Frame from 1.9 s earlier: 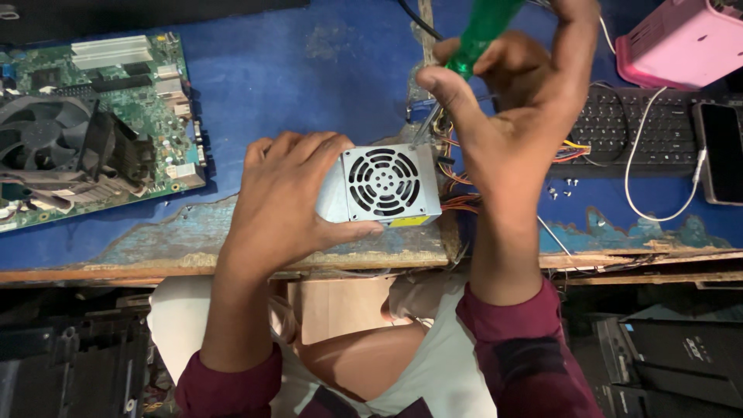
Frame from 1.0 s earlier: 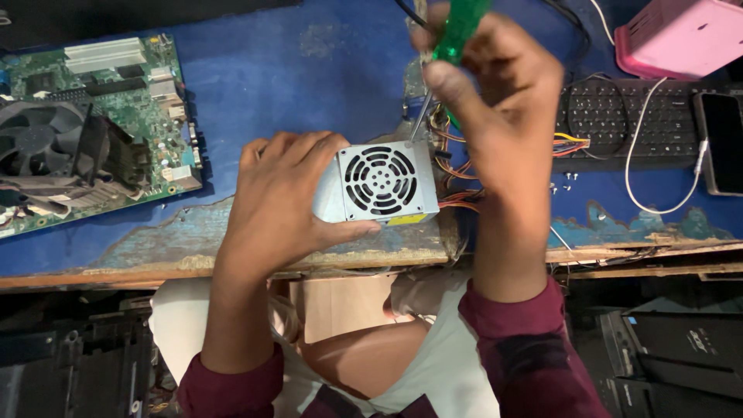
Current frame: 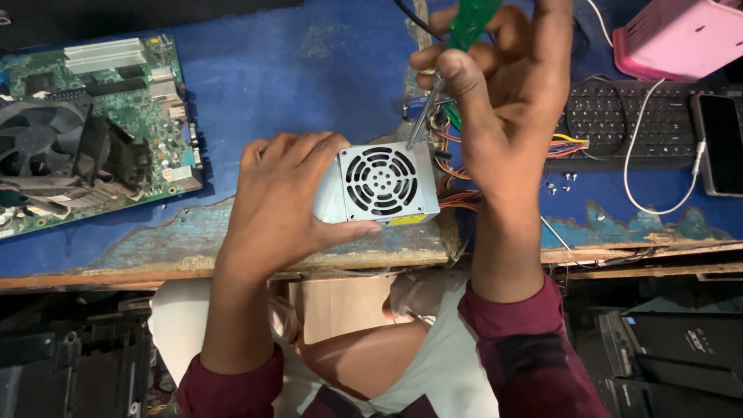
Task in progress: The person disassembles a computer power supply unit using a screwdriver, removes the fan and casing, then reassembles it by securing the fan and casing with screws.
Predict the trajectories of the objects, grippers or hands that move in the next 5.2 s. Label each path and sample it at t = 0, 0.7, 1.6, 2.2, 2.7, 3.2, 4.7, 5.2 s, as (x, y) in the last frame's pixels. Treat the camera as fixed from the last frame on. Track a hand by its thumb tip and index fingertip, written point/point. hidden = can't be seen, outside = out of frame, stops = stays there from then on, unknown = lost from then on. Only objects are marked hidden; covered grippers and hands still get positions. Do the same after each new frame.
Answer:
large green-handled screwdriver: (456, 46) (452, 58) (435, 64) (437, 72) (442, 74) (449, 75) (626, 163) (632, 148)
right hand: (449, 50)/outside (462, 57)/(458, 29) (431, 81)/(424, 43) (417, 86)/(435, 51) (415, 94)/(429, 55) (420, 94)/(438, 61) (622, 172)/(670, 116) (633, 144)/(697, 95)

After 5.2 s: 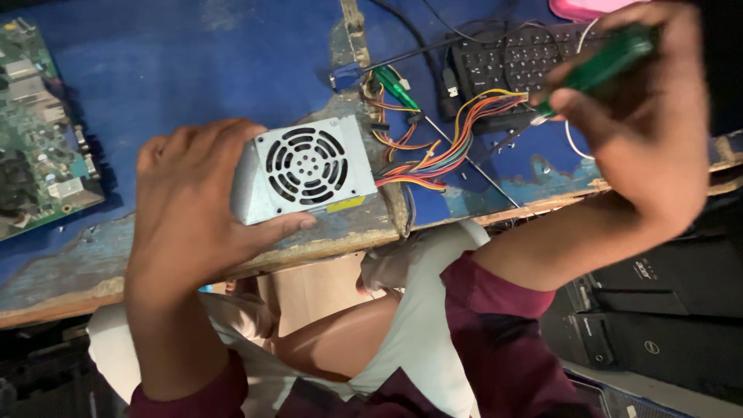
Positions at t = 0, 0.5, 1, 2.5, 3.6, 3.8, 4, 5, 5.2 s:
large green-handled screwdriver: (560, 99) (543, 84) (585, 123) (495, 146) (498, 116) (430, 109) (390, 114) (407, 95) (407, 118)
silver power supply unit: (286, 172) (283, 180) (286, 175) (284, 175) (275, 183) (273, 185) (264, 188) stops
small silver screw: hidden hidden (427, 203) (431, 197) (342, 183) (281, 183) (275, 183) hidden hidden
left hand: (306, 224)/(256, 132) (311, 241)/(250, 129) (310, 235)/(256, 126) (310, 235)/(256, 127) (298, 235)/(280, 169) (286, 218)/(276, 180) (276, 200)/(270, 185) (231, 172)/(218, 129) (241, 209)/(231, 191)
right hand: (560, 94)/(615, 34) (573, 73)/(565, 62) (596, 106)/(609, 83) (497, 159)/(517, 115) (522, 120)/(592, 48) (450, 97)/(532, 36) (402, 111)/(486, 45) (421, 98)/(486, 25) (425, 109)/(470, 55)

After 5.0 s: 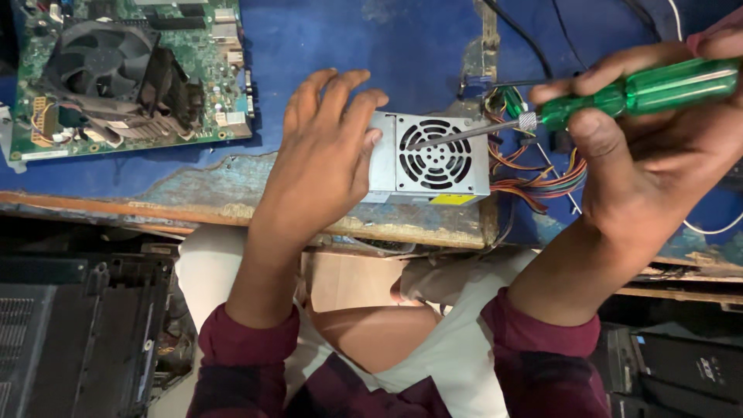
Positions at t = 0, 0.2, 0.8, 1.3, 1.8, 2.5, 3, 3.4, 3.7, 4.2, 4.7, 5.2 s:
large green-handled screwdriver: (565, 111) (564, 131) (596, 127) (593, 129) (575, 129) (571, 119) (570, 123) (570, 124) (568, 125) (563, 128) (569, 129) (560, 136)
left hand: (374, 136)/(381, 96) (382, 169)/(379, 150) (364, 229)/(362, 234) (409, 184)/(412, 175) (393, 188)/(395, 182) (401, 191)/(404, 181) (402, 193)/(405, 176) (396, 177)/(403, 172) (394, 181)/(406, 176) (387, 182)/(405, 175) (385, 189)/(406, 181) (395, 186)/(412, 179)
right hand: (582, 116)/(675, 65) (590, 126)/(653, 88) (624, 133)/(682, 80) (623, 135)/(700, 76) (587, 132)/(703, 72) (579, 128)/(712, 64) (582, 128)/(721, 61) (583, 129)/(724, 61) (581, 131)/(727, 61) (577, 136)/(724, 66) (583, 136)/(735, 68) (577, 140)/(733, 70)

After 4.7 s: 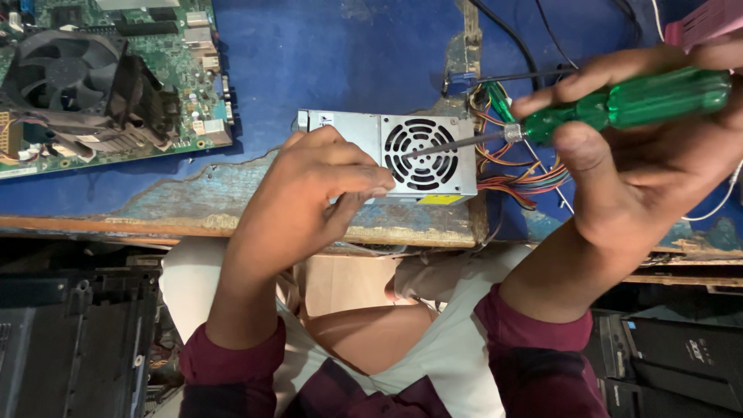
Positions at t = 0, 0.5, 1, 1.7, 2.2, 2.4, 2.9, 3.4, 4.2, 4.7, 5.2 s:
large green-handled screwdriver: (548, 123) (540, 131) (534, 150) (528, 151) (529, 151) (528, 152) (529, 153) (525, 161) (510, 159) (501, 164) (500, 153)
left hand: (366, 191)/(387, 182) (377, 187)/(393, 180) (387, 191)/(390, 178) (383, 188)/(391, 176) (382, 188)/(394, 179) (376, 189)/(391, 180) (369, 185)/(392, 176) (365, 189)/(393, 181) (376, 193)/(385, 176) (378, 186)/(390, 177) (382, 187)/(392, 178)
right hand: (562, 130)/(711, 56) (557, 134)/(708, 58) (535, 155)/(681, 90) (519, 154)/(647, 99) (524, 153)/(653, 91) (519, 154)/(655, 98) (528, 155)/(675, 98) (511, 161)/(684, 105) (498, 153)/(671, 105) (484, 166)/(659, 113) (485, 157)/(653, 69)

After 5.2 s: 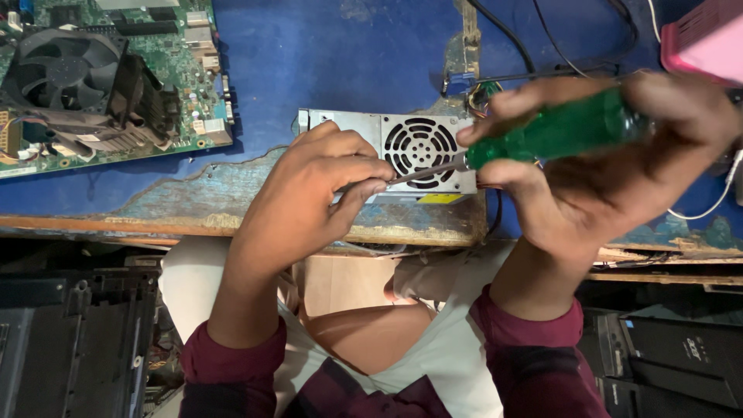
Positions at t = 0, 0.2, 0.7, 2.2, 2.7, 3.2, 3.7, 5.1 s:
large green-handled screwdriver: (497, 149) (478, 96) (467, 109) (421, 109) (419, 112) (420, 113) (424, 134) (441, 116)
left hand: (380, 184)/(390, 175) (380, 186)/(387, 174) (379, 186)/(386, 176) (397, 175)/(400, 155) (376, 174)/(399, 166) (403, 170)/(401, 147) (379, 172)/(385, 144) (381, 174)/(397, 170)
right hand: (483, 153)/(646, 64) (480, 113)/outside (418, 128)/(473, 60) (410, 150)/(405, 104) (433, 145)/(415, 97) (391, 143)/(448, 97) (390, 160)/(410, 122) (405, 145)/(448, 41)

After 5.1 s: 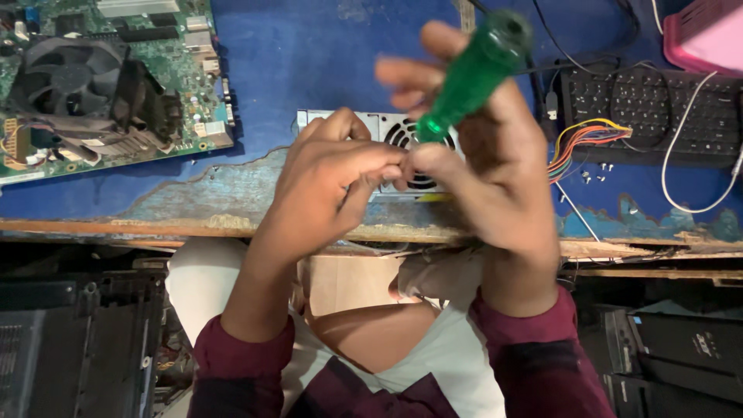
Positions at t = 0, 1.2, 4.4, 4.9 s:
large green-handled screwdriver: (441, 116) (407, 133) hidden (446, 140)
left hand: (384, 175)/(399, 171) (383, 192)/(379, 120) (381, 192)/(351, 135) (398, 201)/(397, 97)
right hand: (406, 145)/(448, 43) (435, 120)/(422, 39) unknown

